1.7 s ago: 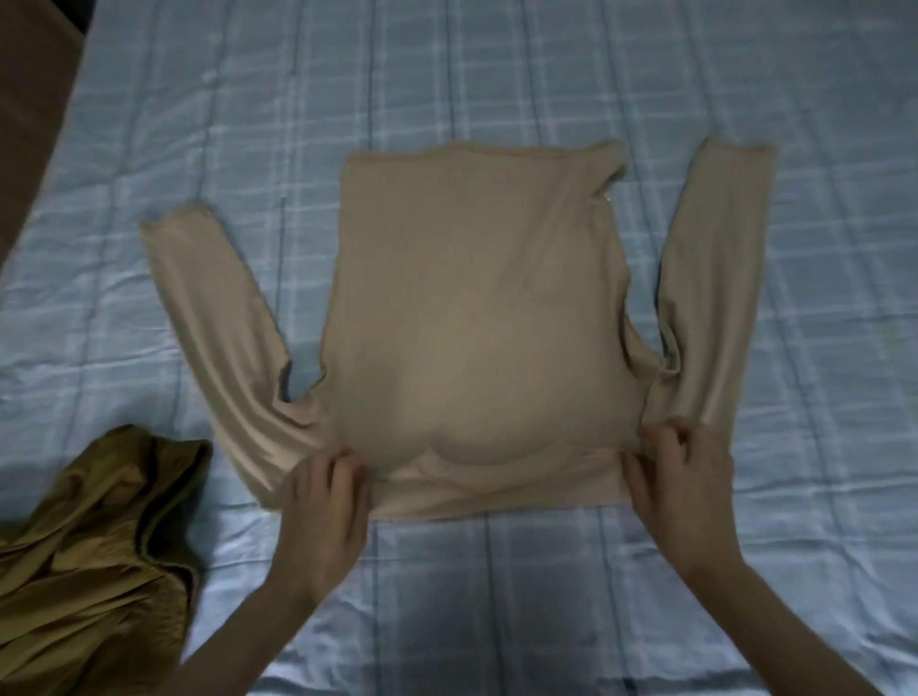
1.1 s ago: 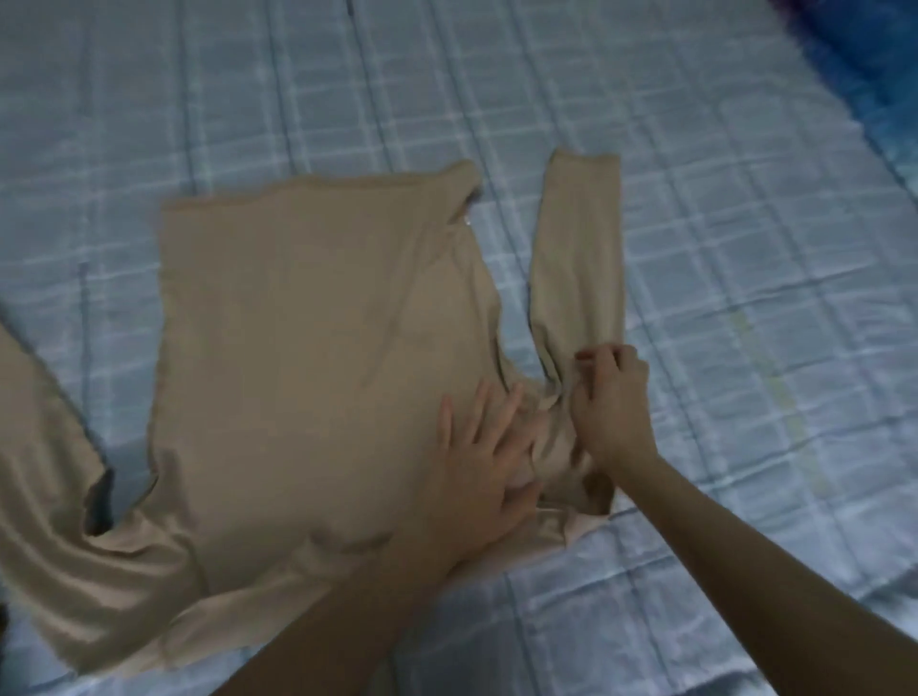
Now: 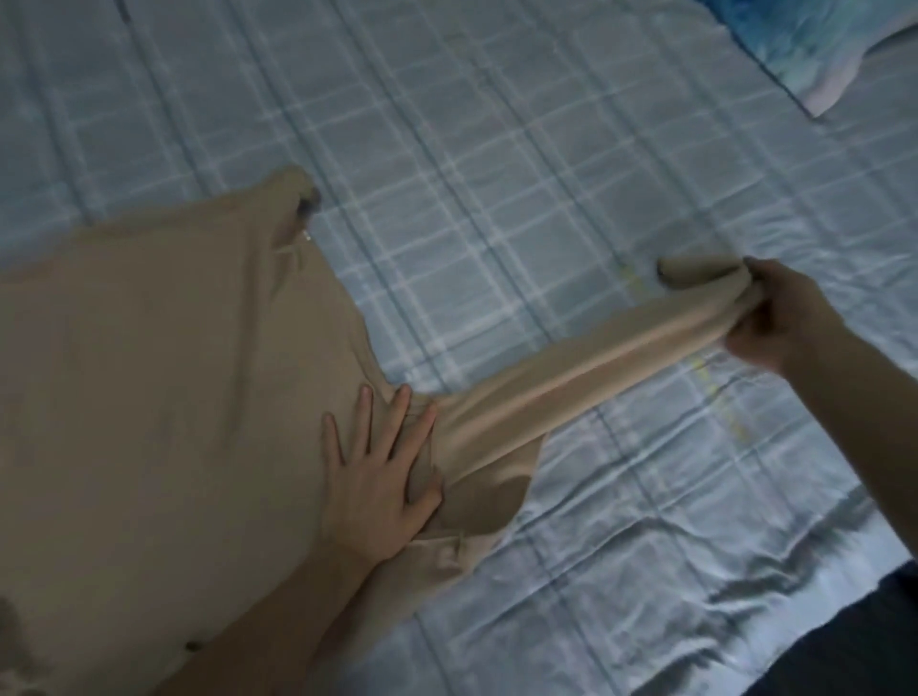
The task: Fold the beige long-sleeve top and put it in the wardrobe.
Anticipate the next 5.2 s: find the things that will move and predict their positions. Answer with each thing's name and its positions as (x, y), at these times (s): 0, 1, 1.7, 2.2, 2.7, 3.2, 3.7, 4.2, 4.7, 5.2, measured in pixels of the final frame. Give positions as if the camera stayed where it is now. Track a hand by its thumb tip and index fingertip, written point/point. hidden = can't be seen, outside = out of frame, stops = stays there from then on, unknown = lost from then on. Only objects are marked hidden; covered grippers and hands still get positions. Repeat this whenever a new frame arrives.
beige long-sleeve top: (172, 459) (183, 498) (186, 500) (140, 520) outside (48, 563) (45, 591) (199, 493) stops
left hand: (437, 484)/(429, 409) (80, 644)/(84, 648) outside/(132, 654) outside outside outside outside outside outside/(26, 668) outside/(122, 693)
right hand: (756, 253)/(719, 251) (464, 537)/(470, 492) (333, 578)/(333, 565) outside outside outside outside (341, 500)/(352, 481) (417, 516)/(405, 483) (415, 488)/(412, 438)

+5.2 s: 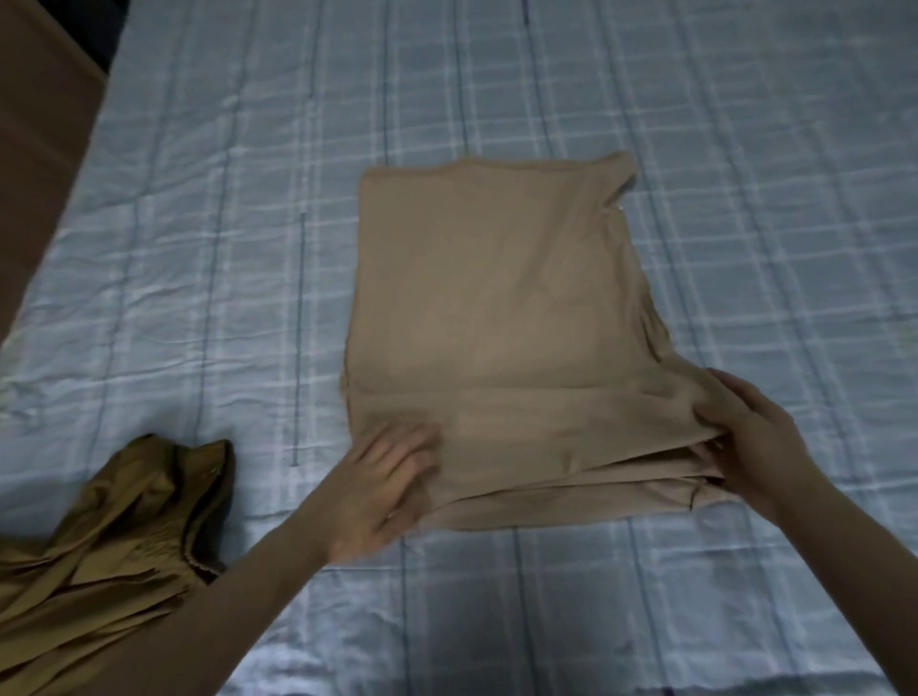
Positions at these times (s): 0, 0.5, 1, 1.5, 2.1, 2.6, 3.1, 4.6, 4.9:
beige long-sleeve top: (509, 352) (511, 349) (507, 355) (502, 366) (499, 334) (506, 331) (521, 407) (522, 430) (523, 469)
left hand: (427, 496)/(429, 455) (371, 525)/(415, 454) (418, 483)/(420, 473) (381, 235)/(372, 227) (364, 185)/(360, 179) (343, 158)/(335, 147) (342, 444)/(341, 440) (362, 342)/(380, 326) (321, 476)/(367, 443)
right hand: (700, 404)/(701, 370) (648, 527)/(599, 436) (612, 500)/(617, 472) (607, 233)/(612, 241) (623, 166)/(628, 161) (669, 143)/(671, 128) (722, 398)/(732, 408) (673, 333)/(674, 328) (724, 415)/(715, 401)

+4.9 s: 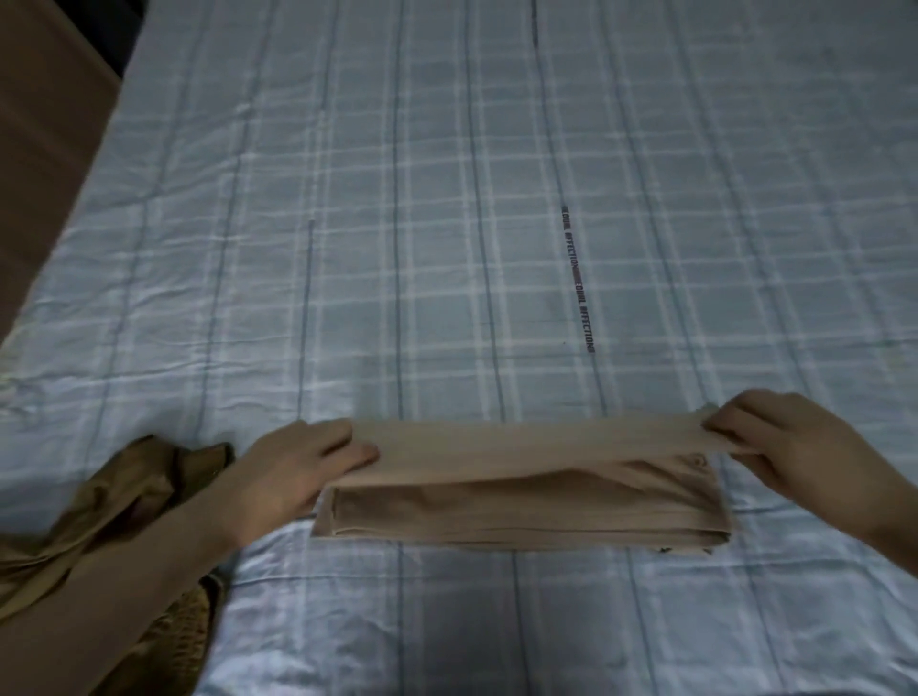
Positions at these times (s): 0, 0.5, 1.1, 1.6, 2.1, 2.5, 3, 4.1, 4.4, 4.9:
beige long-sleeve top: (524, 481) (522, 495) (528, 493) (541, 497) (393, 509) (385, 490) (417, 495) (368, 488) (34, 498) hidden
left hand: (324, 482)/(370, 451) (422, 503)/(440, 472) (478, 494)/(493, 438) (526, 493)/(537, 441) (313, 426)/(380, 434) (329, 468)/(326, 427) (398, 471)/(403, 431) (316, 533)/(320, 463) outside unknown
right hand: (721, 434)/(712, 420) (627, 472)/(622, 444) (654, 461)/(650, 438) (633, 458)/(634, 418) (381, 393)/(369, 396) (397, 518)/(381, 479) (447, 466)/(448, 422) (444, 475)/(431, 417) (198, 399)/(162, 287) unknown

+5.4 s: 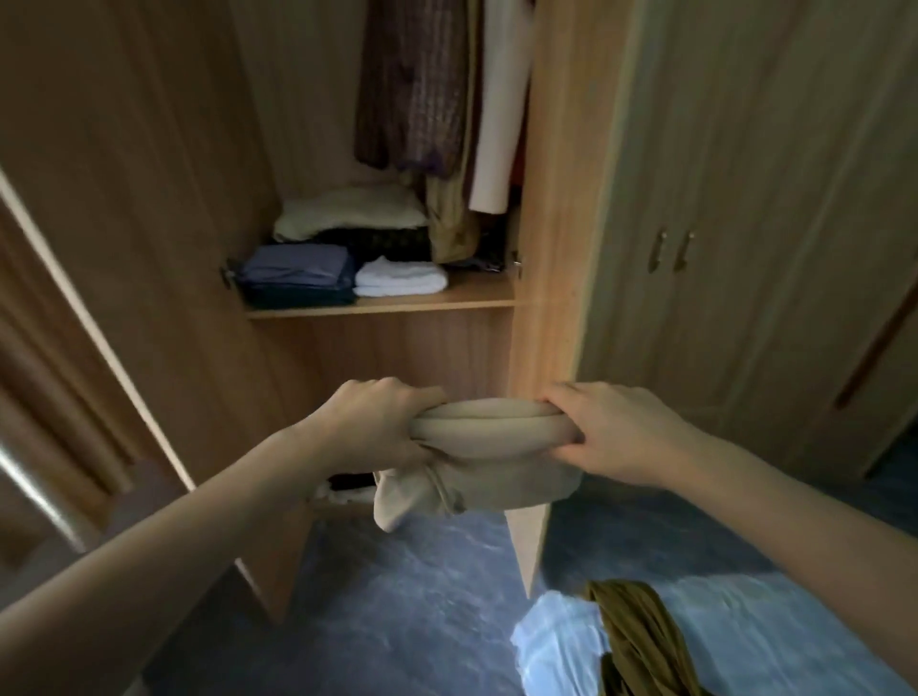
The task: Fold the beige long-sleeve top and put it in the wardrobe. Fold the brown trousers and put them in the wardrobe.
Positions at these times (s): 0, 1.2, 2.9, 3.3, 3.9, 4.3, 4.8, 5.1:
beige long-sleeve top: (480, 456) (363, 289) (398, 268) stops
left hand: (438, 450)/(440, 419) (348, 272)/(348, 261) (396, 262)/(395, 252) (393, 255)/(397, 251) (401, 272)/(401, 261) (396, 294)/(393, 279) (400, 307)/(405, 292) (420, 369)/(441, 350)
right hand: (545, 447)/(535, 411) (386, 283)/(381, 264) unknown

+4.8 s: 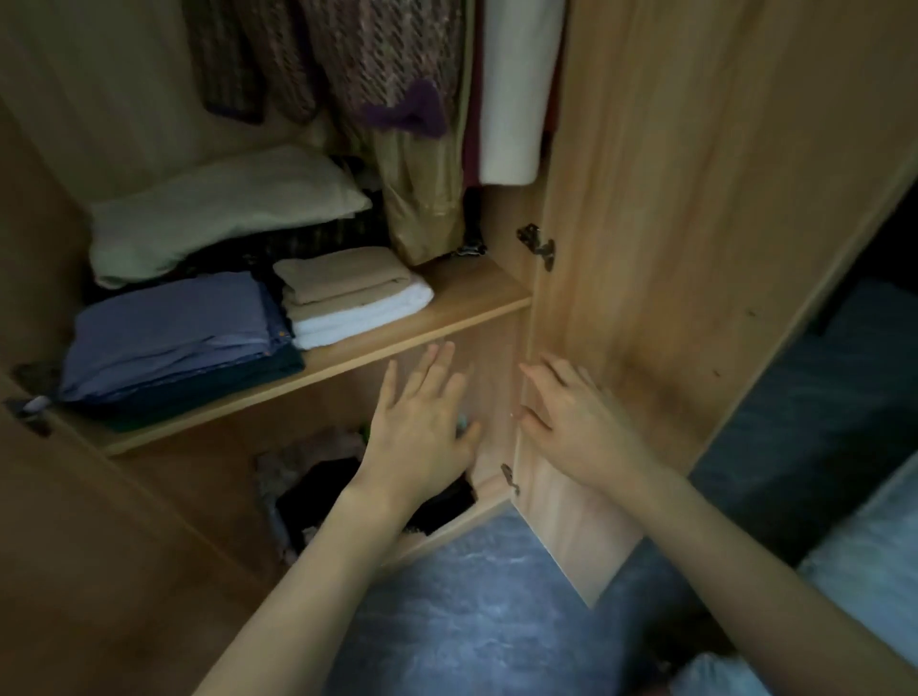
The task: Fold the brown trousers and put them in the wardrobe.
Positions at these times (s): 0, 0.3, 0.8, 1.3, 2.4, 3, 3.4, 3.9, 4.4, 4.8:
left hand: (482, 412)/(467, 372) (591, 535)/(585, 470) outside outside outside outside outside unknown
right hand: (519, 404)/(522, 357) (629, 522)/(638, 481) outside outside outside outside outside unknown

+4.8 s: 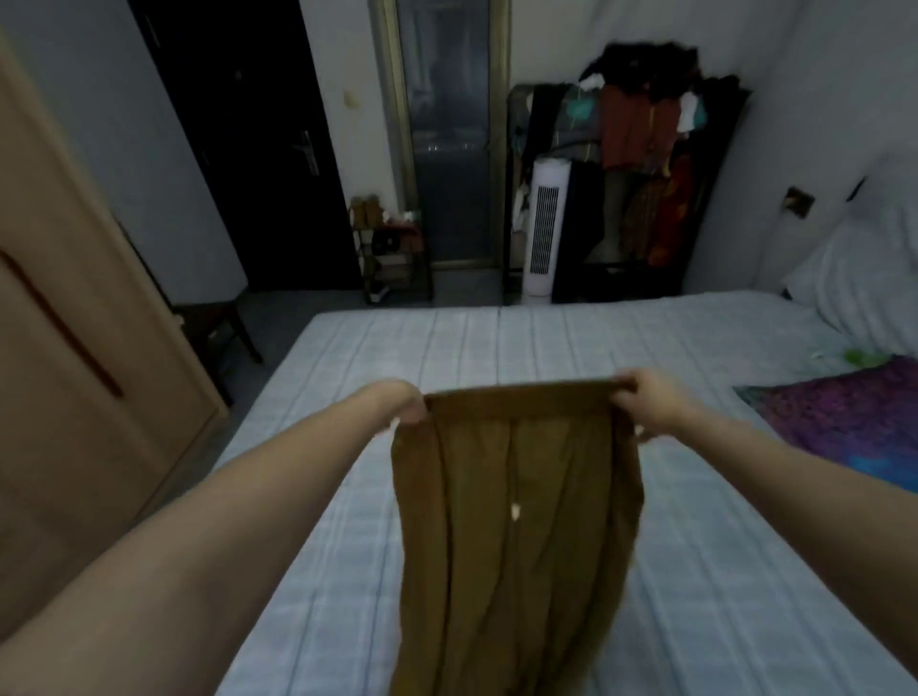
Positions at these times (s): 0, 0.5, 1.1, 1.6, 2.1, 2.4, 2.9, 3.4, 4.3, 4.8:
brown trousers: (514, 552) (483, 98) (520, 595) outside outside outside outside (502, 644) (522, 618) (521, 612)
left hand: (423, 415)/(409, 428) (399, 15)/outside outside/(460, 685) outside outside outside outside (497, 571)/(498, 539) stops
right hand: (613, 394)/(600, 393) outside outside outside outside outside outside (555, 541)/(569, 538) (543, 484)/(533, 461) (525, 472)/(534, 468)

